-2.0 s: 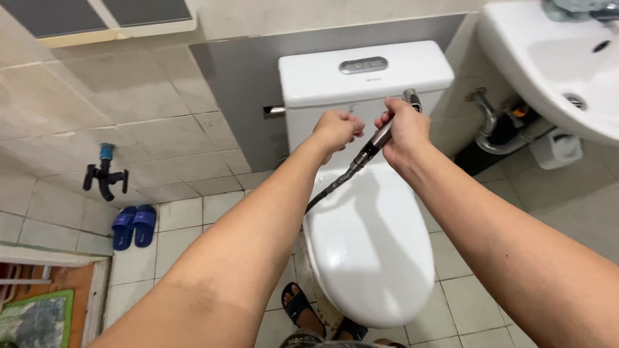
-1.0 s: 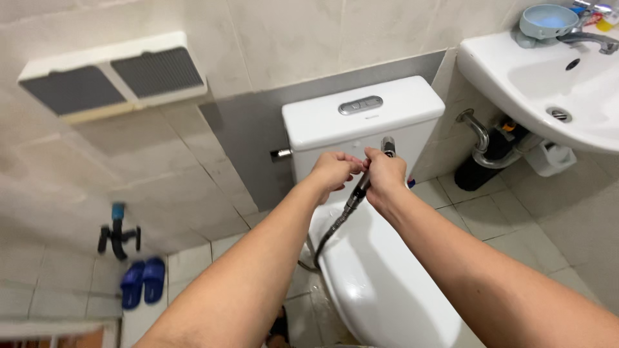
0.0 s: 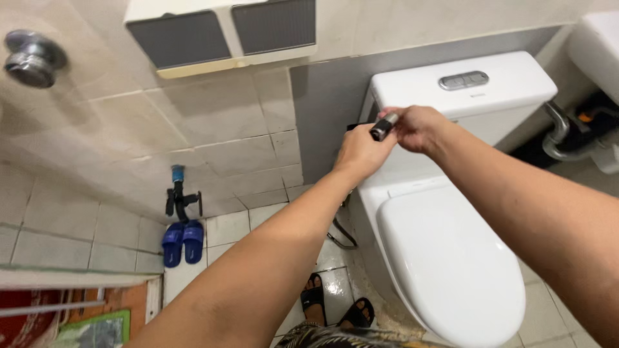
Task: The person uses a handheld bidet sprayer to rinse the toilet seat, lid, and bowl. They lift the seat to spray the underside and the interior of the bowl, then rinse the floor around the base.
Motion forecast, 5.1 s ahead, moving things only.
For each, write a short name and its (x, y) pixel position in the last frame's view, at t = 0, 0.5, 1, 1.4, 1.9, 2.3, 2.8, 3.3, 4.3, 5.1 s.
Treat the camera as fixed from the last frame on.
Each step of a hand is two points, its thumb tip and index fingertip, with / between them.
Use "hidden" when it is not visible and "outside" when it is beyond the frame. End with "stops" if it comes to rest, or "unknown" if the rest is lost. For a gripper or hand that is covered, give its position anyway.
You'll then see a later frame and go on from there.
chrome bidet sprayer with hose: (378, 133) (389, 114) (362, 112) (360, 126) (357, 115) (354, 111) (367, 129) (377, 151) (357, 166) (362, 163)
left hand: (393, 134)/(383, 146) (399, 121)/(390, 132) (373, 113)/(367, 120) (367, 131)/(359, 139) (364, 120)/(358, 124) (363, 114)/(360, 120) (379, 94)/(389, 113) (359, 139)/(364, 151) (324, 138)/(329, 145) (326, 142)/(331, 149)
right hand: (393, 107)/(385, 110) (389, 80)/(385, 79) (422, 70)/(417, 74) (446, 120)/(441, 122) (448, 140)/(441, 142) (403, 139)/(396, 145) (356, 122)/(365, 120) (366, 136)/(362, 151) (349, 157)/(347, 158) (351, 156)/(342, 164)

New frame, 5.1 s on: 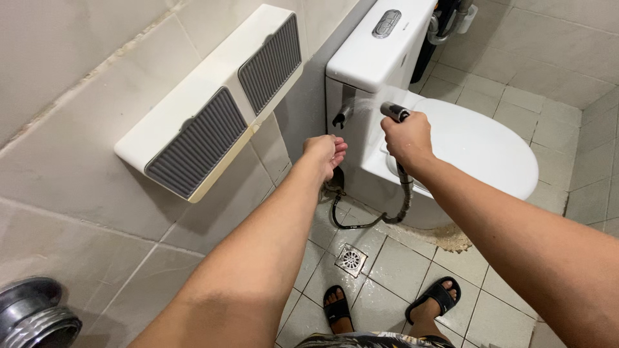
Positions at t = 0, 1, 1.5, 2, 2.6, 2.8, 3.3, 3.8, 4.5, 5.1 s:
chrome bidet sprayer with hose: (399, 120) (379, 137) (380, 139) (397, 123) (405, 106) (398, 126) (396, 132) (382, 91) (368, 121) (374, 99)
left hand: (332, 139)/(340, 140) (321, 143)/(330, 144) (321, 143)/(329, 145) (325, 138)/(333, 139) (328, 139)/(336, 140) (326, 139)/(334, 141) (325, 140)/(332, 142) (323, 139)/(330, 140) (352, 93)/(352, 90) (315, 97)/(323, 103)
right hand: (384, 123)/(383, 133) (368, 139)/(376, 150) (372, 142)/(380, 152) (386, 125)/(393, 136) (394, 110)/(400, 124) (387, 127)/(396, 138) (385, 134)/(396, 145) (370, 95)/(376, 108) (359, 129)/(364, 139) (366, 100)/(368, 112)

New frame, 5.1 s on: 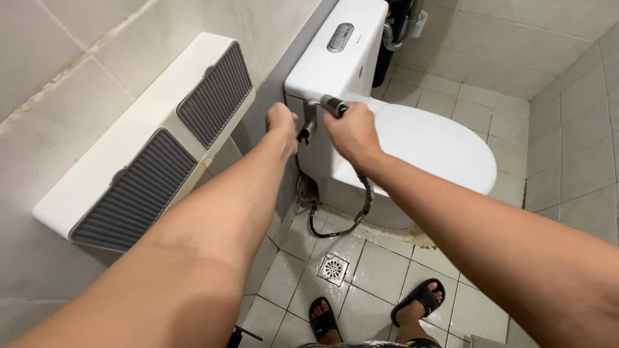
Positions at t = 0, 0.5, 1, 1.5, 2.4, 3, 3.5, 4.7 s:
chrome bidet sprayer with hose: (339, 113) (362, 136) (365, 139) (372, 141) (359, 121) (366, 104) (407, 88) (413, 91)
left hand: (283, 112)/(291, 117) (286, 137)/(288, 131) (293, 147)/(296, 143) (290, 153)/(296, 148) (307, 136)/(312, 139) (361, 97)/(366, 119) (409, 88)/(395, 109) (394, 108)/(400, 114)
right hand: (330, 115)/(334, 126) (351, 142)/(356, 153) (355, 140)/(366, 148) (363, 147)/(371, 156) (349, 127)/(352, 131) (386, 76)/(370, 107) (393, 88)/(395, 90) (398, 84)/(406, 94)

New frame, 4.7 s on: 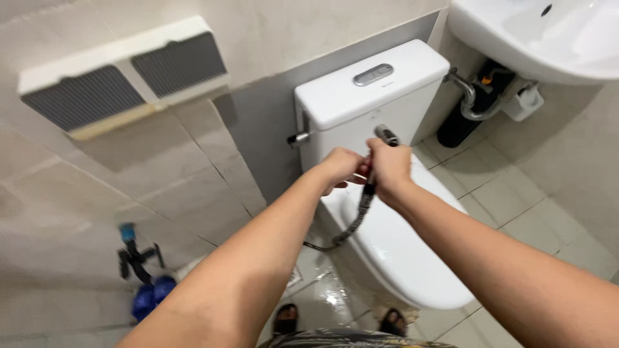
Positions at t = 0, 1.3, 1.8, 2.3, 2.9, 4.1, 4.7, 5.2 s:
chrome bidet sprayer with hose: (379, 155) (397, 196) (411, 146) (472, 49) (540, 36) (509, 108) (494, 104) (494, 101)
left hand: (364, 161)/(365, 170) (369, 199)/(373, 212) (420, 171)/(406, 180) (500, 80)/(482, 82) (523, 84)/(509, 83) (517, 135)/(501, 133) (505, 127)/(492, 127) (504, 121)/(493, 122)
right hand: (370, 141)/(371, 153) (383, 176)/(387, 185) (397, 124)/(397, 129) (481, 8)/(487, 17) (548, 6)/(546, 14) (498, 85)/(508, 90) (481, 86)/(491, 91) (480, 81)/(490, 87)

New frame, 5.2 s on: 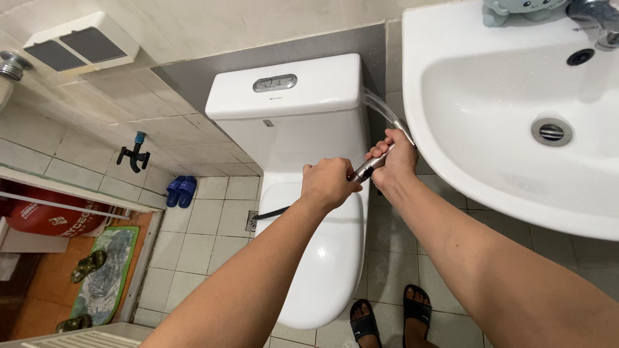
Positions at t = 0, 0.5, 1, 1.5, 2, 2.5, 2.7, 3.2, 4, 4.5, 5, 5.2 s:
chrome bidet sprayer with hose: (377, 161) (373, 158) (375, 172) (375, 180) (375, 189) (372, 177) (370, 179) (375, 191) (308, 175) (273, 194) (288, 175) (299, 171)
left hand: (359, 190)/(349, 185) (353, 182)/(345, 176) (355, 194)/(348, 191) (354, 204)/(346, 199) (354, 212)/(347, 206) (348, 201)/(341, 193) (348, 204)/(342, 197) (341, 207)/(341, 200) (271, 209)/(272, 202) (236, 227)/(236, 216) (255, 217)/(254, 205) (267, 213)/(264, 202)
right hand: (388, 130)/(392, 142) (389, 129)/(392, 141) (388, 147)/(392, 154) (387, 159)/(391, 165) (390, 166)/(394, 173) (385, 149)/(389, 160) (384, 154)/(388, 163) (397, 170)/(397, 176) (331, 148)/(330, 155) (302, 164)/(299, 174) (309, 143)/(306, 154) (320, 139)/(316, 150)

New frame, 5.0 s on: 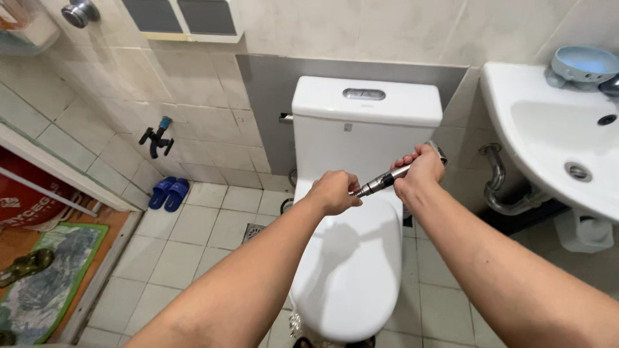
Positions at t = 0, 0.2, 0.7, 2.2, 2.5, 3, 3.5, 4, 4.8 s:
chrome bidet sprayer with hose: (399, 173) (407, 172) (437, 178) (338, 173) (319, 174) (359, 173) (314, 175) (410, 196) (400, 209)
left hand: (359, 207)/(354, 196) (369, 205)/(362, 196) (353, 185)/(354, 185) (297, 183)/(300, 184) (299, 183)/(302, 184) (302, 185)/(306, 188) (281, 169)/(287, 167) (292, 184)/(297, 185) (290, 190)/(298, 190)
right hand: (418, 150)/(419, 158) (427, 149)/(427, 156) (460, 160)/(460, 166) (346, 146)/(346, 153) (322, 154)/(322, 161) (366, 148)/(366, 155) (317, 155)/(317, 161) (427, 173)/(426, 177) (414, 191)/(412, 193)

